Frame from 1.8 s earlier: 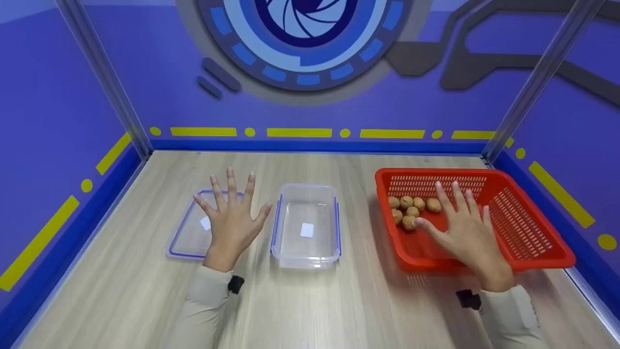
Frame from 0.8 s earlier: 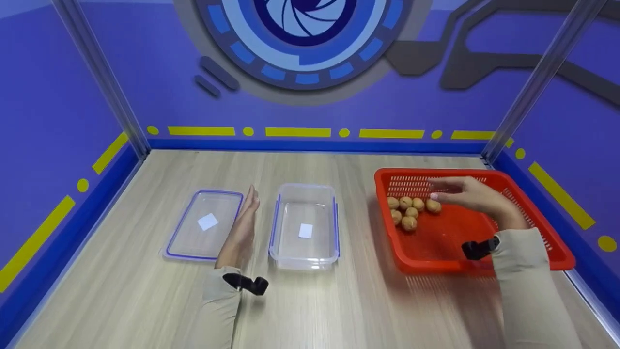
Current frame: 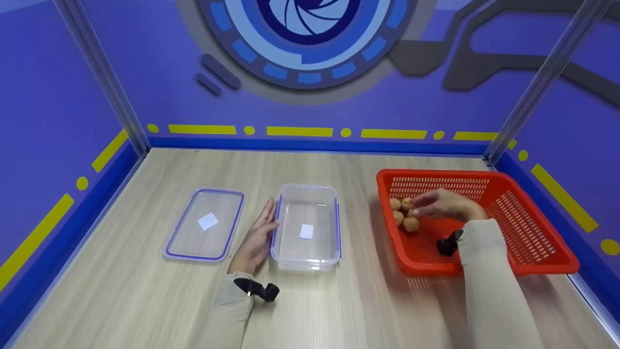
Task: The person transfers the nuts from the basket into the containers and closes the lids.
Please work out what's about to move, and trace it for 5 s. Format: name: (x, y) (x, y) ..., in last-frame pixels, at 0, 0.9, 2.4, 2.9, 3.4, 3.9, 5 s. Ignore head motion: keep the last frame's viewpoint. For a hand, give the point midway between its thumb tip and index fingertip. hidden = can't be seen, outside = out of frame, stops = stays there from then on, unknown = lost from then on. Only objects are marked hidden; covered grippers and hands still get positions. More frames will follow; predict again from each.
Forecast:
walnut: (411, 225) (410, 226) (400, 193) (368, 183) (332, 186) (308, 194) (292, 213)
right hand: (414, 213) (409, 227) (403, 196) (372, 186) (336, 189) (313, 197) (297, 214)

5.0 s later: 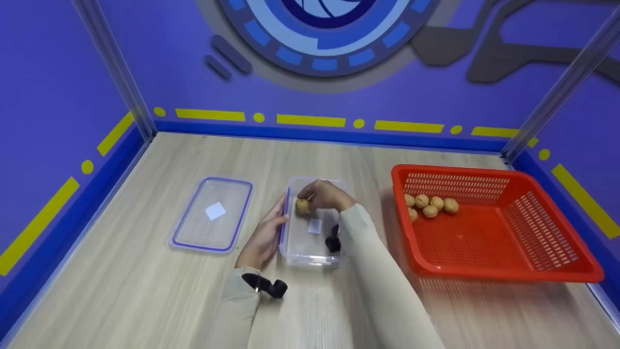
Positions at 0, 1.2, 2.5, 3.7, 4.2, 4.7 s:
right hand: (307, 208) (310, 202) (355, 176) (409, 190) (411, 205) (409, 215)

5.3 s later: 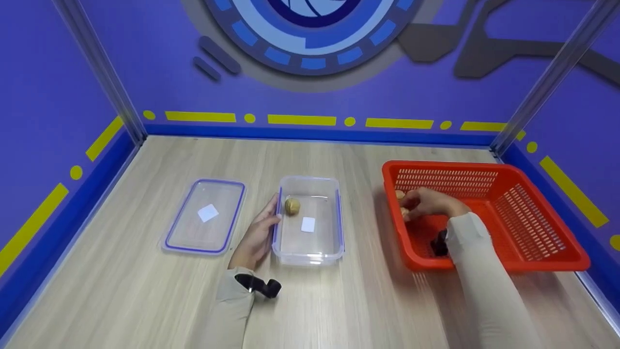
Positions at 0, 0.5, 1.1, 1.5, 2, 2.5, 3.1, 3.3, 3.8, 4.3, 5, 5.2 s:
walnut: (405, 213) (407, 215) (409, 205) (406, 194) (395, 181) (372, 176) (337, 180) (329, 183) (313, 188) (307, 195) (306, 207) (306, 207)
right hand: (402, 216) (403, 217) (412, 207) (409, 196) (397, 184) (375, 179) (342, 183) (333, 186) (318, 191) (311, 198) (312, 207) (312, 206)

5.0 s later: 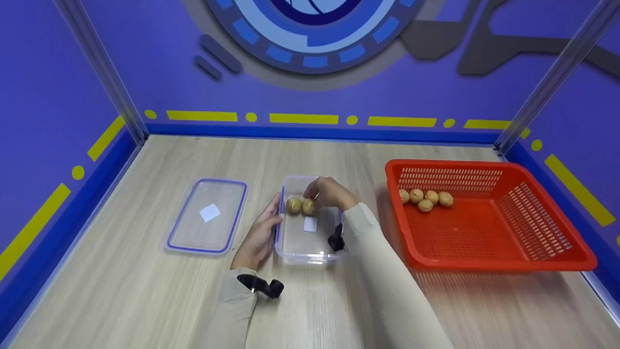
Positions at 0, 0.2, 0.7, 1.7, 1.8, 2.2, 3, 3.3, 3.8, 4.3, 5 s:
right hand: (314, 206) (315, 206) (313, 202) (327, 186) (330, 184) (352, 176) (395, 179) (404, 184) (406, 194) (405, 202) (405, 207)

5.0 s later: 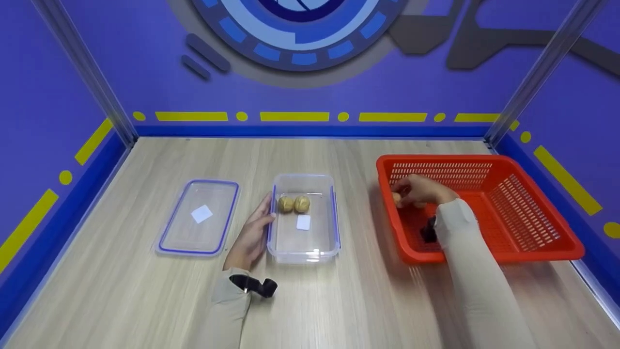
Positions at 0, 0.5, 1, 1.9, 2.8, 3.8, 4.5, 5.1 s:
walnut: (397, 198) (399, 195) (404, 189) (389, 170) (339, 177) (294, 200) (287, 217) (287, 228)
right hand: (397, 202) (401, 199) (407, 192) (393, 175) (344, 182) (301, 203) (293, 219) (294, 226)

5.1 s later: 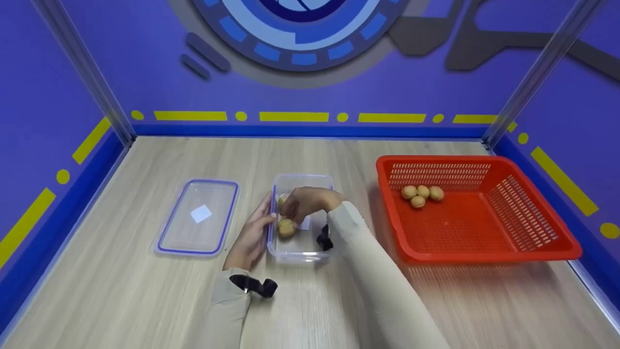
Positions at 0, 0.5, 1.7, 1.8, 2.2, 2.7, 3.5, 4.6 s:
right hand: (293, 226) (294, 220) (331, 181) (337, 179) (364, 173) (391, 178) (407, 189) (409, 200)

